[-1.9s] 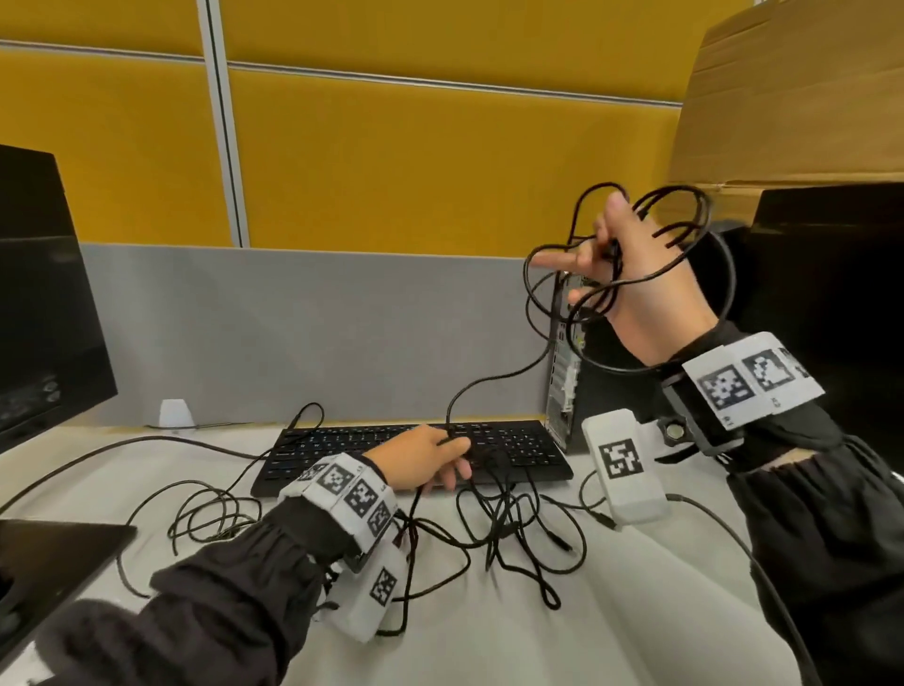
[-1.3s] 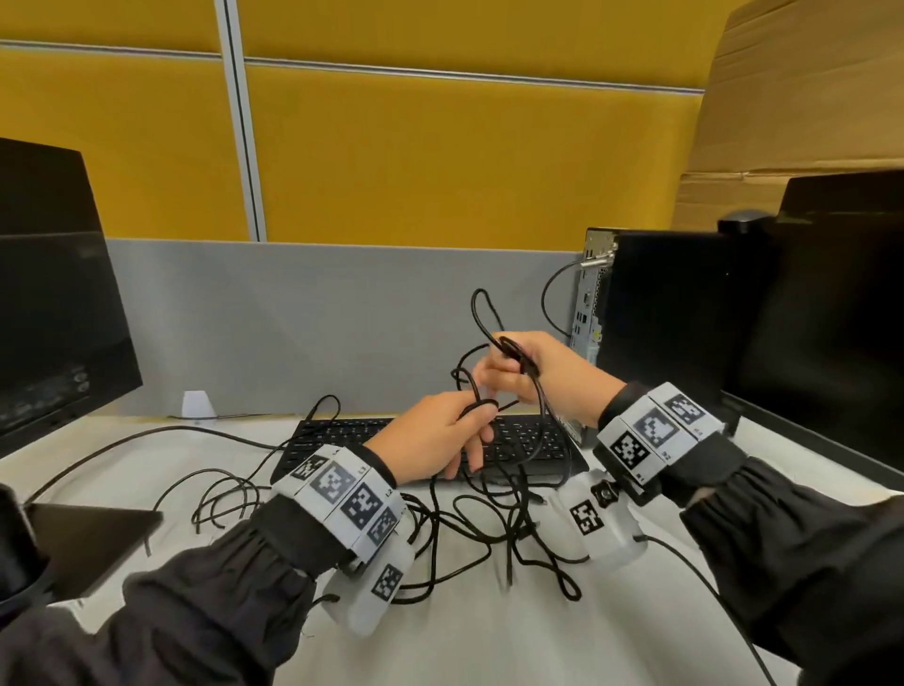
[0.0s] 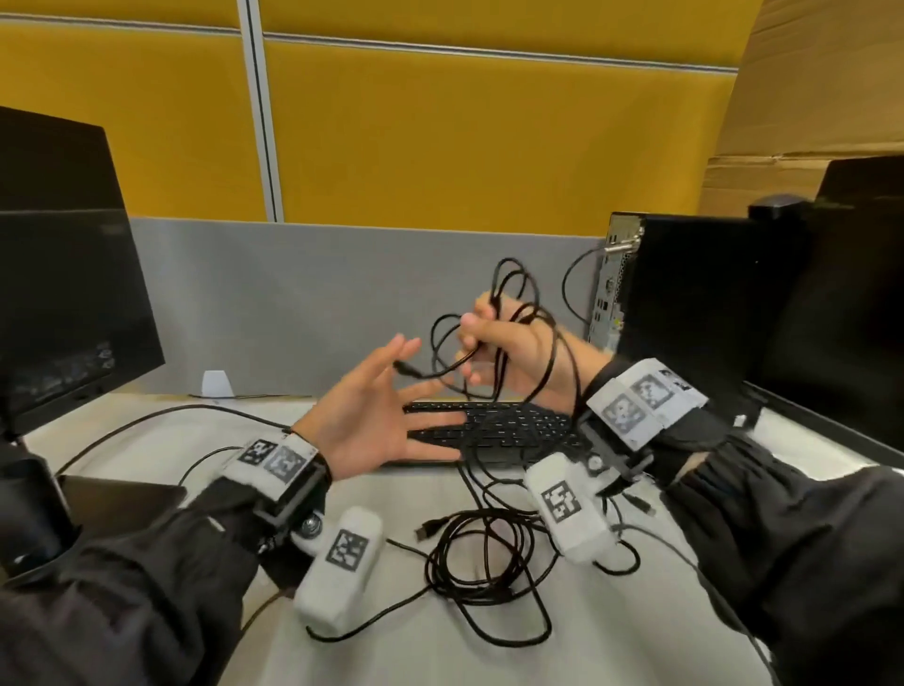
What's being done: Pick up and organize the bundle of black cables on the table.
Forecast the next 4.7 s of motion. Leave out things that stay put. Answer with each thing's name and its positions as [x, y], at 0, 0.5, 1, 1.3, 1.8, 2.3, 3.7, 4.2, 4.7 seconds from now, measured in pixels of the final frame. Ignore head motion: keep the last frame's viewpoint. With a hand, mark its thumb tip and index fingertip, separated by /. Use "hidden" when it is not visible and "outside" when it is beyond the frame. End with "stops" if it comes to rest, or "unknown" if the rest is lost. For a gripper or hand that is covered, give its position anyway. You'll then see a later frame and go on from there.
thin black cable: [497, 332] [412, 416] [264, 489] [299, 532] [284, 484] [235, 477] stops
thick black cable: [483, 563] [483, 563] [483, 563] [472, 561] [553, 457] [479, 453] [424, 480] [491, 499] [427, 466]
black cable with plugs: hidden hidden hidden hidden [602, 497] hidden [564, 513] hidden hidden
left hand: [420, 348]/[449, 345] [415, 411]/[395, 429] [244, 444]/[234, 406] [393, 484]/[400, 446] [288, 451]/[295, 452] [470, 443]/[438, 380] [398, 443]/[396, 411] [515, 457]/[484, 348] [447, 374]/[475, 408]
right hand: [458, 324]/[484, 324] [400, 418]/[376, 381] [482, 507]/[472, 438] [512, 590]/[478, 511] [560, 443]/[558, 453] [501, 443]/[522, 448] [616, 417]/[619, 428] [544, 334]/[535, 316] [460, 488]/[449, 467]

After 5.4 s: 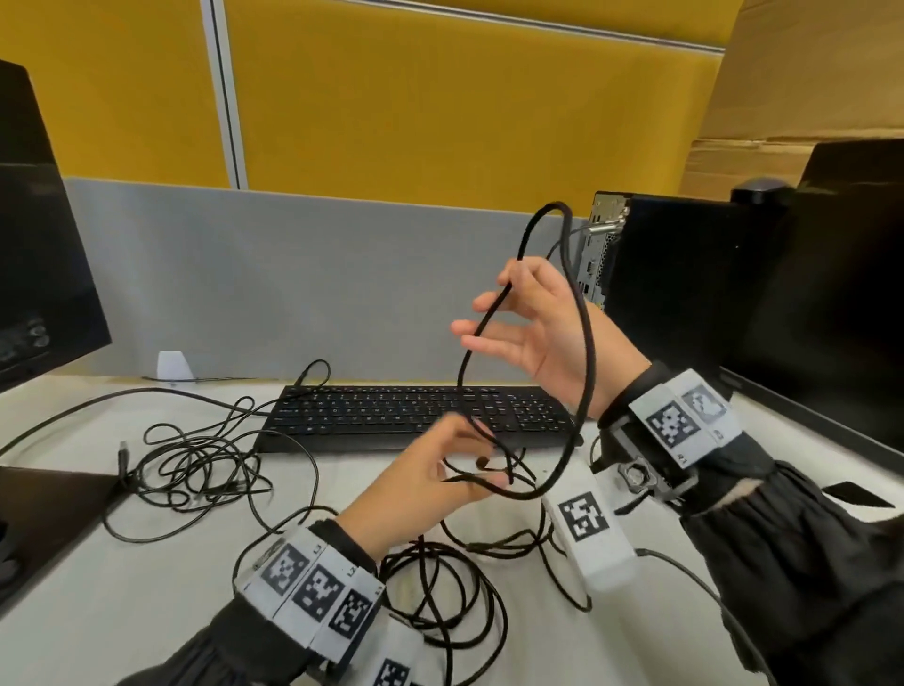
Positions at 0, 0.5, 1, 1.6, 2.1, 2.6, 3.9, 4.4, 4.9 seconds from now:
thick black cable: [487, 460] [402, 407] [398, 453] [423, 525] [462, 464] [459, 505] [355, 394] [312, 393] [323, 388]
left hand: [504, 476]/[495, 437] [411, 367]/[452, 388] [418, 392]/[430, 390] [413, 445]/[441, 388] [436, 444]/[435, 453] [442, 413]/[446, 430] [262, 353]/[280, 364] [232, 344]/[246, 351] [226, 334]/[243, 341]
right hand: [511, 265]/[500, 283] [477, 369]/[468, 340] [572, 348]/[569, 386] [438, 416]/[442, 344] [634, 222]/[628, 276] [437, 429]/[448, 421] [704, 282]/[695, 291] [489, 488]/[467, 443] [523, 379]/[538, 386]

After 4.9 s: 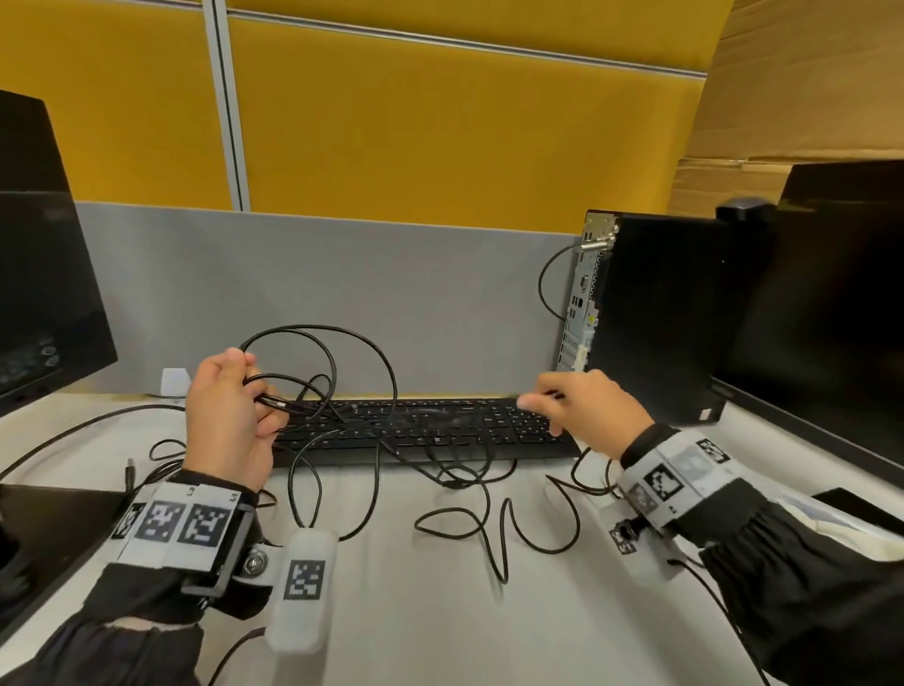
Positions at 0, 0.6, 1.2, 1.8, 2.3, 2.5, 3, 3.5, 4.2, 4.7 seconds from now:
thick black cable: [328, 403] [494, 420] [455, 415] [429, 413] [438, 415] [454, 384] [504, 425] [534, 318] [488, 359] [544, 316]
left hand: [234, 352]/[251, 359] [399, 348]/[371, 320] [454, 364]/[466, 388] [436, 363]/[429, 345] [447, 346]/[434, 336] [426, 325]/[429, 316] [316, 416]/[295, 418] [513, 394]/[525, 389] [472, 375]/[462, 411] [471, 411]/[478, 440]
right hand: [521, 391]/[535, 398] [576, 287]/[569, 321] [577, 340]/[585, 372] [576, 386]/[589, 393] [454, 375]/[422, 415] [489, 325]/[498, 364] [741, 292]/[735, 292] [684, 165]/[656, 197] [517, 322]/[560, 355] [625, 194]/[644, 255]

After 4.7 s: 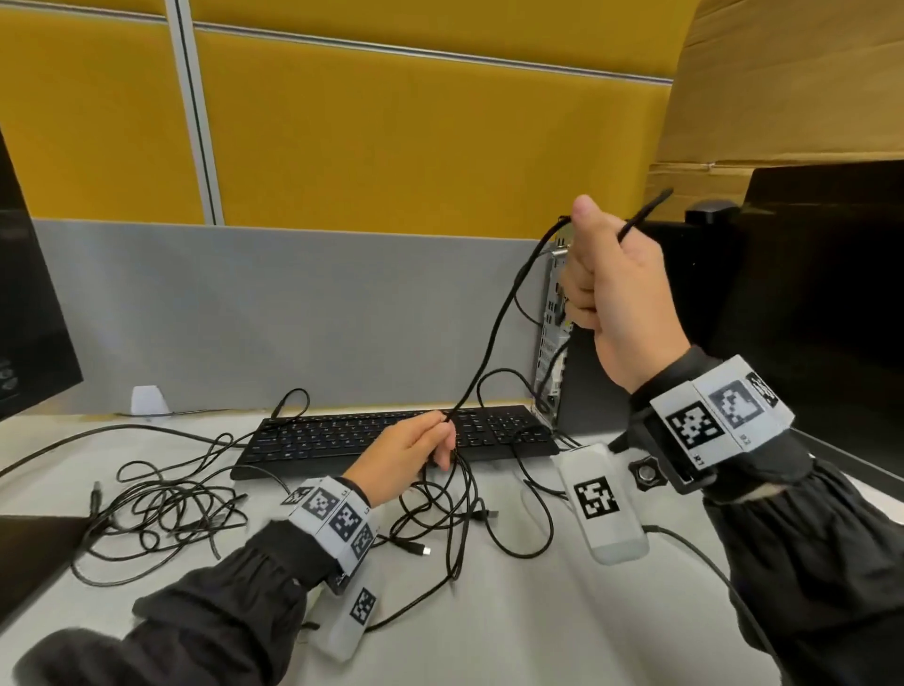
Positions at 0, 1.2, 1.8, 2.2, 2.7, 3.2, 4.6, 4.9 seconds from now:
thick black cable: [508, 325] [510, 498] [564, 396] [549, 373] [608, 243] [524, 342] [327, 406] [297, 363]
left hand: [443, 422]/[451, 452] [381, 443]/[384, 443] [382, 455]/[379, 471] [501, 408]/[481, 361] [543, 380]/[563, 358] [421, 229]/[411, 272] [371, 392]/[356, 406] [304, 358]/[309, 373]
right hand: [579, 203]/[597, 264] [463, 472]/[460, 481] [577, 340]/[587, 370] [522, 331]/[549, 367] [609, 165]/[630, 219] [526, 381]/[524, 361] [405, 492]/[377, 441] [433, 465]/[418, 430]

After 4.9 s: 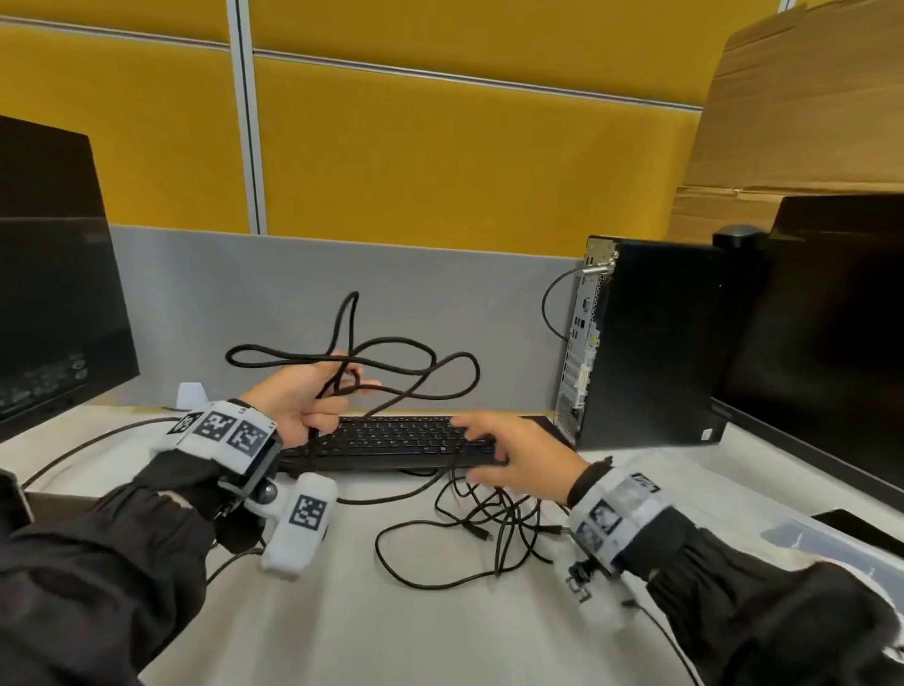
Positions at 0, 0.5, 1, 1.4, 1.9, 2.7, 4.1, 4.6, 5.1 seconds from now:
thick black cable: [353, 365] [364, 374] [251, 478] [252, 480] [255, 485] [265, 503] stops
black cable with plugs: [463, 535] [463, 535] [463, 535] [465, 544] [471, 547] [478, 556] [472, 488] [504, 508] [476, 371]
thin black USB cable: [511, 516] [511, 516] [511, 516] [507, 534] [513, 535] [526, 546] [520, 551] [501, 555] [501, 555]
left hand: [351, 361]/[356, 375] [385, 341]/[391, 330] [296, 424]/[262, 440] [254, 467]/[230, 453] [274, 458]/[243, 432] [312, 345]/[340, 327] [357, 414]/[362, 445] [501, 443]/[486, 400] [379, 377]/[341, 400]
right hand: [466, 468]/[452, 434] [464, 304]/[473, 326] [461, 501]/[463, 455] [503, 521]/[487, 515] [491, 520]/[483, 505] [512, 566]/[498, 531] [625, 423]/[602, 423] [547, 390]/[526, 440] [582, 357]/[604, 412]

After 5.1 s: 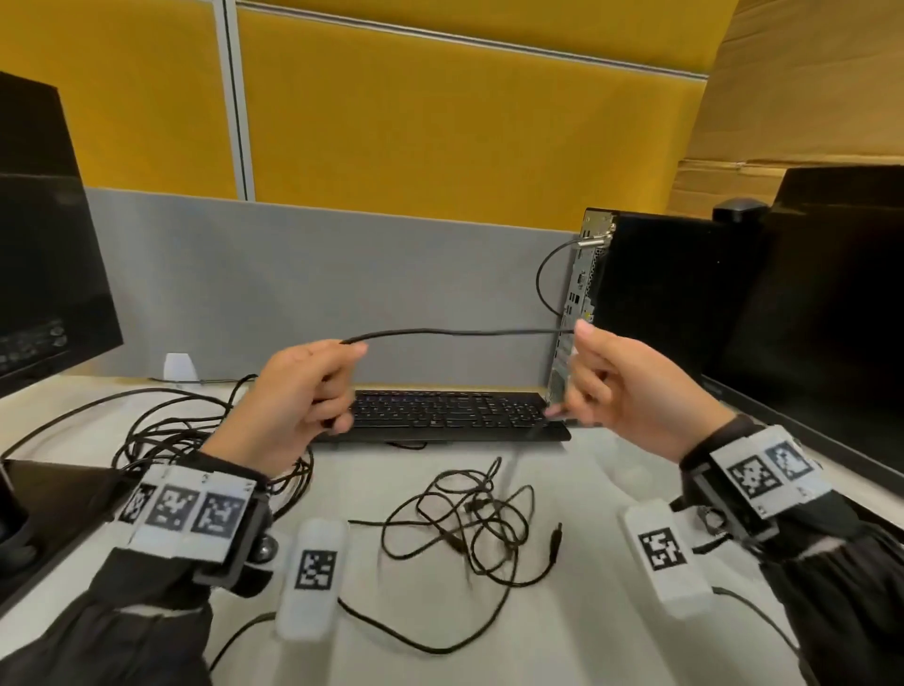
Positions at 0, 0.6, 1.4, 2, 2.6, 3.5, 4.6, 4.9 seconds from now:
black cable with plugs: [459, 334] [410, 328] [312, 337] [373, 340] [125, 374] [127, 394] hidden hidden
thin black USB cable: [480, 526] [480, 526] [480, 526] [480, 526] [508, 569] [506, 535] [446, 369] [424, 338]
left hand: [364, 346]/[324, 367] [283, 317]/[282, 340] [229, 275]/[186, 303] [370, 324]/[375, 340] [208, 371]/[159, 385] [243, 400]/[225, 384] [278, 330]/[279, 370] [202, 287]/[217, 319]
right hand: [573, 327]/[593, 383] [551, 406]/[564, 439] [560, 429]/[584, 461] [475, 412]/[500, 444] [496, 439]/[511, 436] [497, 388]/[502, 417] [569, 382]/[575, 406] [561, 389]/[569, 416]

